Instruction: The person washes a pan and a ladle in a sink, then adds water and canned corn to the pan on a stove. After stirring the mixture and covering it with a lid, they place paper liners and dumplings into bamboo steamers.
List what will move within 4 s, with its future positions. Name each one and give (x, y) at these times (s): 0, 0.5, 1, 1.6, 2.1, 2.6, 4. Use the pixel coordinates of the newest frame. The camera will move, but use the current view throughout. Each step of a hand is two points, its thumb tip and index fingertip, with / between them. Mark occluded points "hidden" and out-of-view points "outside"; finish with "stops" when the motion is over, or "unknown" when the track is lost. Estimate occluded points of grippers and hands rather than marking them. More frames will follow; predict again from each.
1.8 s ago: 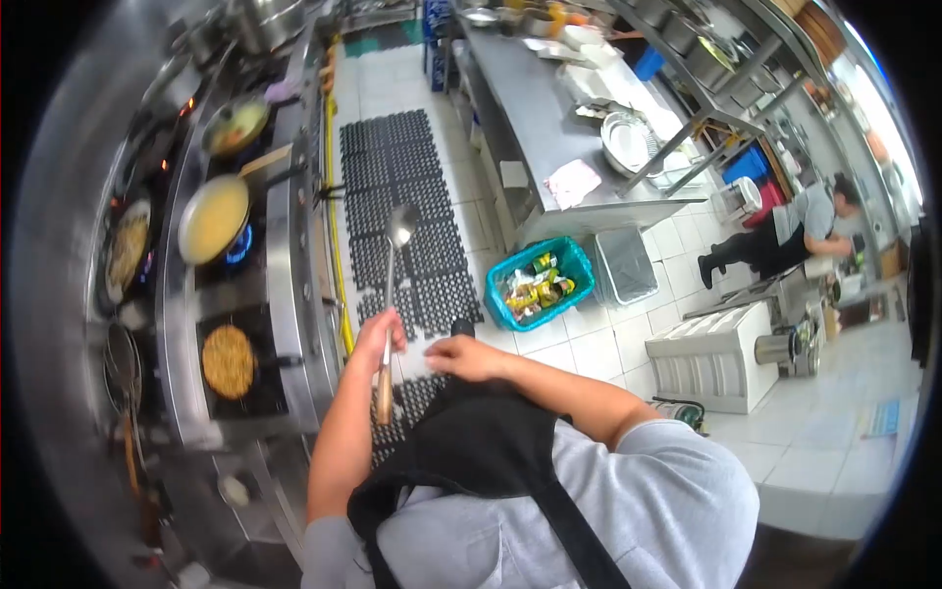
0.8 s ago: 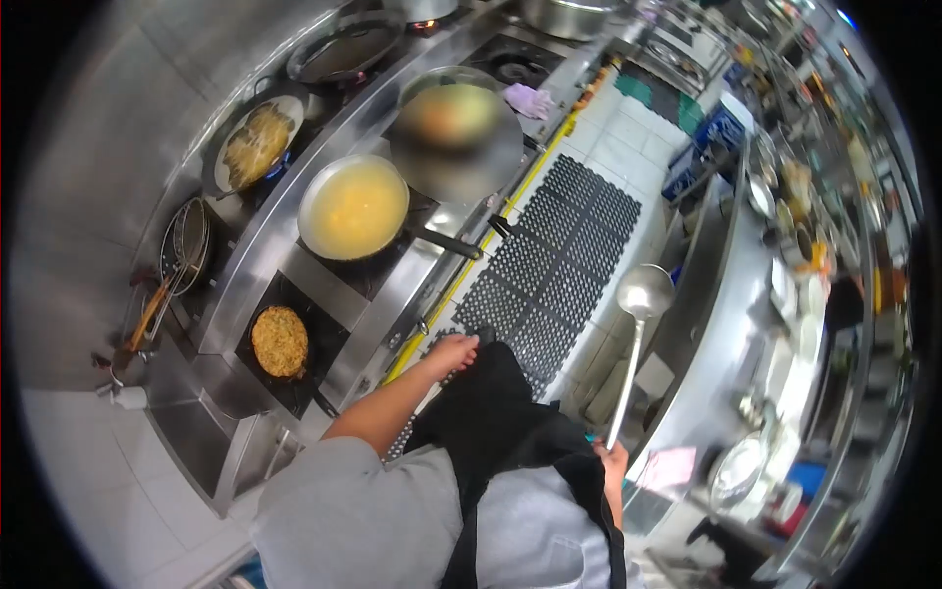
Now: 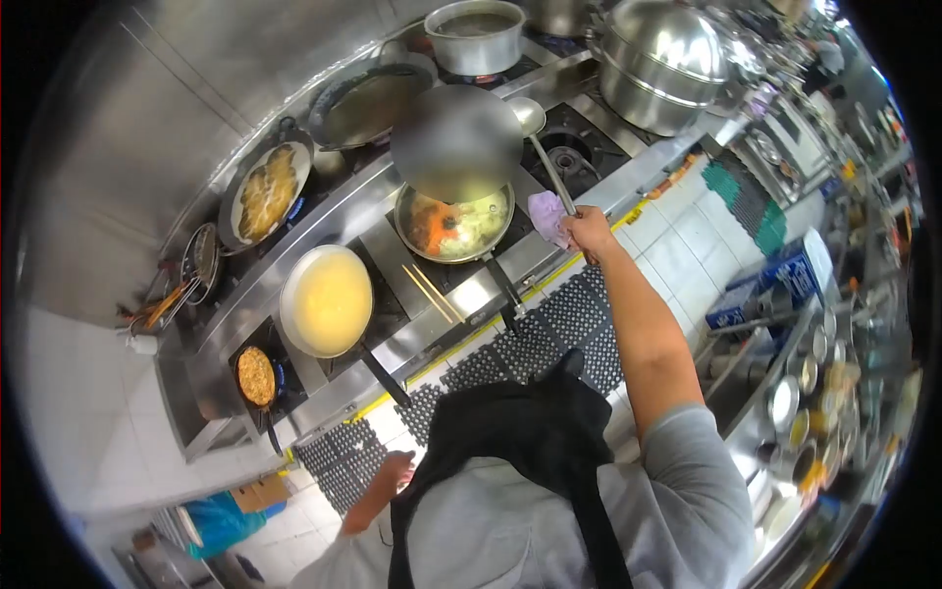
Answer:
long steel ladle: (551, 169) (570, 158) (705, 292) (679, 173) (567, 210) (539, 230) (532, 213)
glass pan lid: (455, 215) (456, 202) (465, 171) (565, 140) stops
left hand: (414, 449)/(415, 460) (478, 199)/(468, 181) (493, 139)/(494, 129) (575, 136)/(566, 126) (527, 250)/(529, 264) (524, 275)/(522, 287) (510, 258)/(510, 270)
right hand: (562, 220)/(565, 225) (594, 216)/(595, 219) (702, 375)/(703, 369) (726, 244)/(720, 243) (629, 215)/(617, 217) (620, 264)/(601, 237) (570, 247)/(558, 234)

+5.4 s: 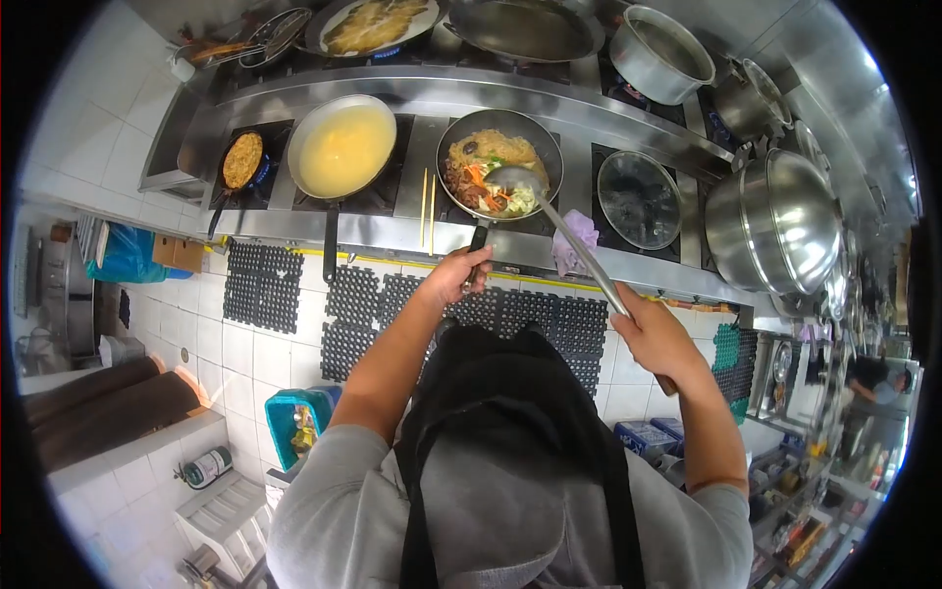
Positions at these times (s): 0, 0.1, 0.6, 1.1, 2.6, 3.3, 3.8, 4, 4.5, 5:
long steel ladle: (574, 246) (572, 265) (562, 249) (554, 272) (557, 203) (583, 243) (607, 235) (600, 212) (619, 238) (634, 258)
left hand: (493, 245)/(483, 256) (492, 246)/(485, 256) (504, 266)/(494, 267) (497, 270)/(486, 268) (479, 265)/(472, 258) (497, 255)/(489, 255) (491, 259)/(485, 257) (491, 261)/(485, 259) (495, 251)/(487, 255) (495, 241)/(470, 232)
right hand: (616, 313)/(614, 275) (614, 325)/(610, 292) (599, 327)/(602, 290) (586, 350)/(592, 312) (619, 266)/(606, 230) (619, 313)/(615, 279) (671, 289)/(659, 256) (660, 251)/(645, 217) (657, 307)/(656, 270) (639, 330)/(625, 316)

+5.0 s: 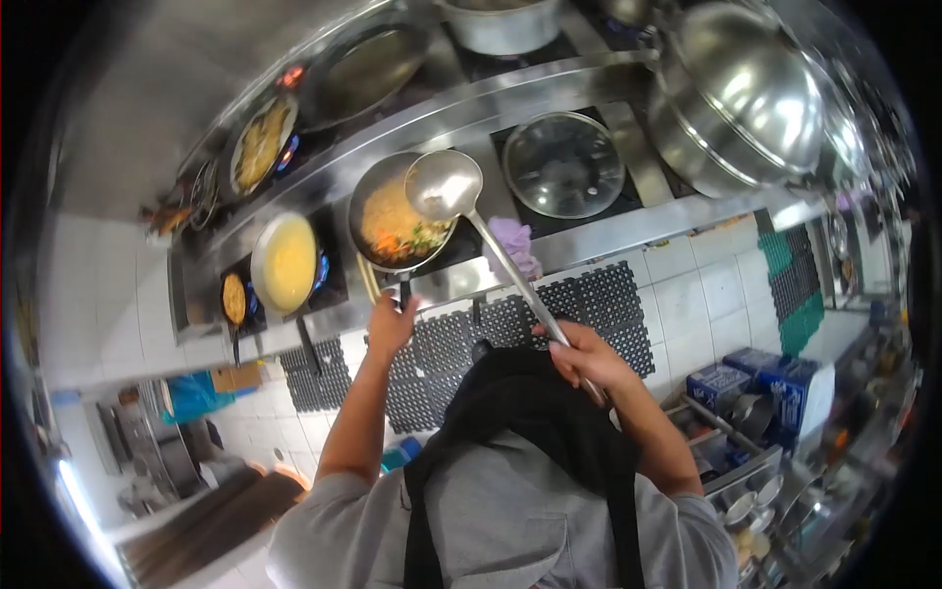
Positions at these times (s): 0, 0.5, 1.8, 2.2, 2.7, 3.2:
long steel ladle: (511, 269) (684, 325) (547, 195) (523, 208) (454, 290) hidden
glass pan lid: (564, 165) (565, 163) (402, 208) (397, 218) stops
left hand: (414, 296)/(394, 296) (580, 158)/(578, 138) (391, 212)/(391, 184) (361, 340)/(360, 344) (451, 450)/(466, 446) (478, 467)/(483, 464)
right hand: (554, 342)/(540, 330) (683, 420)/(677, 407) (564, 265)/(577, 258) (558, 270)/(573, 260) (481, 388)/(485, 379) (435, 406)/(438, 396)

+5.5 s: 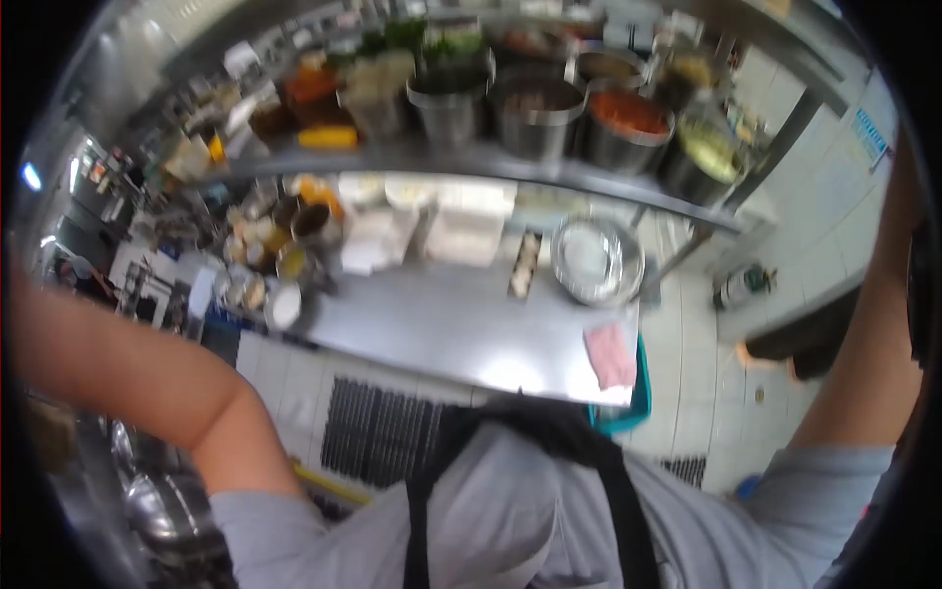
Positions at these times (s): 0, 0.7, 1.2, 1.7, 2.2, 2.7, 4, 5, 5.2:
dark bamboo steamer: hidden (490, 348) (470, 302) stops
steel cleaver: hidden hidden (601, 163) (588, 139) (589, 164) (588, 192) (617, 325) (596, 382) (585, 353)
white dumpling tray: hidden (541, 174) (541, 174) (541, 174) (540, 167) (478, 285) (546, 361) stops
clear plastic wrap: hidden hidden hidden hidden hidden (479, 285) (545, 361) stops

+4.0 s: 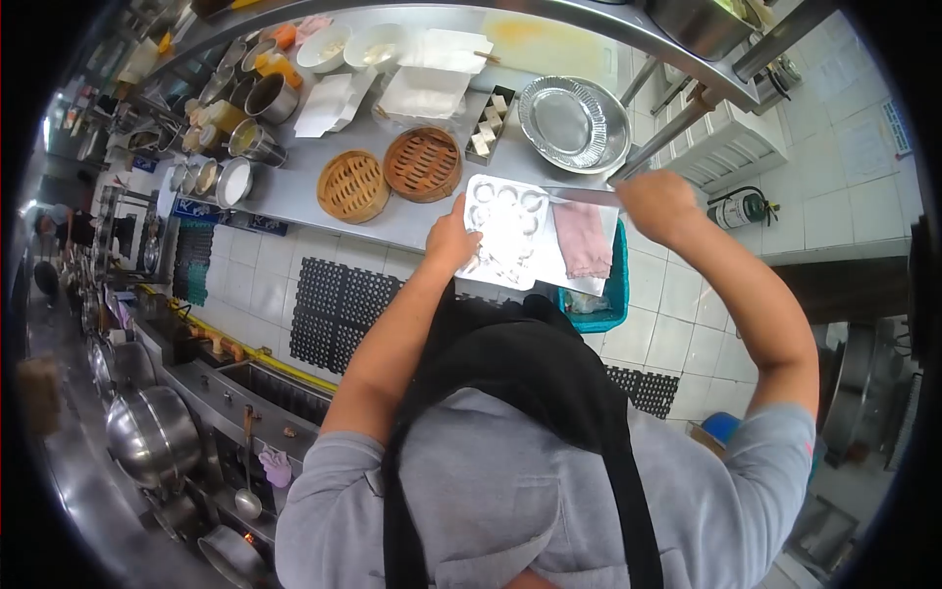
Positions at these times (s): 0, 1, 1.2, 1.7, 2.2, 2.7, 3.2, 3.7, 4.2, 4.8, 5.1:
steel cleaver: (589, 196) (559, 264) (550, 227) (581, 145) (552, 43) (560, 49) stops
clear plastic wrap: (502, 231) (495, 225) (496, 227) (500, 217) (498, 222) (516, 235) (497, 281) hidden hidden hidden hidden
round perforated paper liner: hidden hidden hidden hidden hidden hidden (512, 216) (512, 216) (508, 224) (516, 214) (536, 183)
left hand: (479, 235)/(462, 198) (520, 192)/(516, 189) (520, 191)/(516, 189) (506, 185)/(502, 183) (492, 200)/(485, 201) (493, 194)/(493, 195) (520, 174)/(515, 176) (533, 185)/(527, 185) (501, 185)/(504, 175) (503, 203)/(501, 202) (495, 191)/(494, 205)
right hand: (631, 201)/(628, 195) (570, 296)/(577, 308) (562, 258)/(571, 271) (590, 189)/(596, 164) (576, 58)/(571, 46) (541, 218)/(545, 214) (516, 317)/(511, 306) (569, 236)/(540, 215) (526, 233)/(536, 223) (535, 216)/(542, 213) (567, 192)/(567, 196)

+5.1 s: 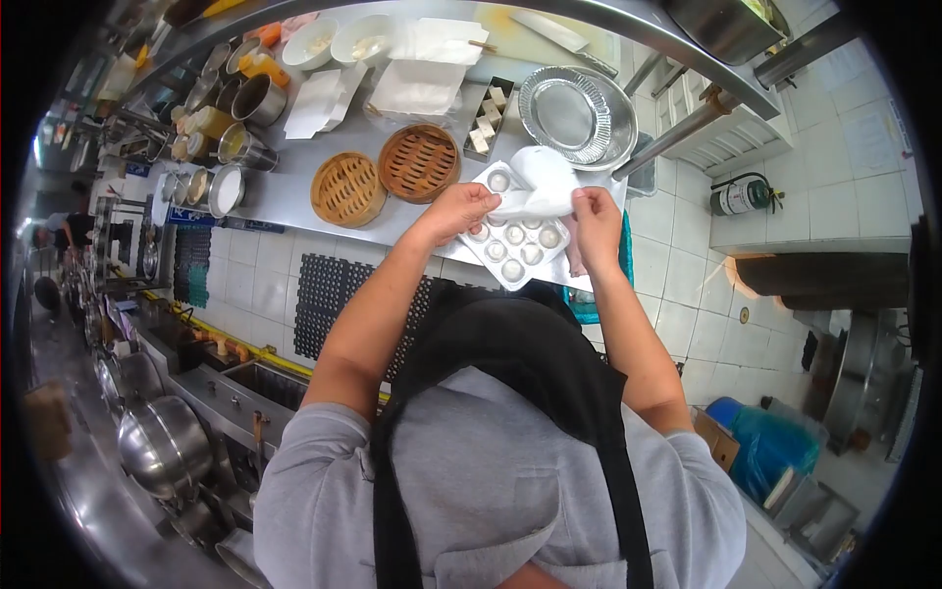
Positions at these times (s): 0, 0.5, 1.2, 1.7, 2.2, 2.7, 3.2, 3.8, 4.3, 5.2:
round perforated paper liner: (539, 183) (535, 205) (466, 203) (413, 155) (407, 156) (410, 157) stops
round perforated paper liner: hidden hidden hidden hidden hidden (498, 234) (515, 235) (395, 216) (296, 239) (314, 185)
left hand: (496, 194)/(496, 208) (475, 195)/(467, 193) (444, 180)/(449, 167) (410, 195)/(402, 170) (404, 212)/(400, 186) (397, 209)/(397, 191) (502, 228)/(491, 221) (406, 209)/(414, 182) (289, 225)/(290, 203) (336, 235)/(331, 203)
right hand: (572, 194)/(572, 197) (568, 234)/(579, 229) (479, 172)/(484, 162) (430, 141)/(448, 135) (424, 186)/(396, 160) (424, 164)/(411, 144) (523, 237)/(542, 234) (421, 192)/(423, 188) (335, 183)/(344, 178) (348, 203)/(328, 189)

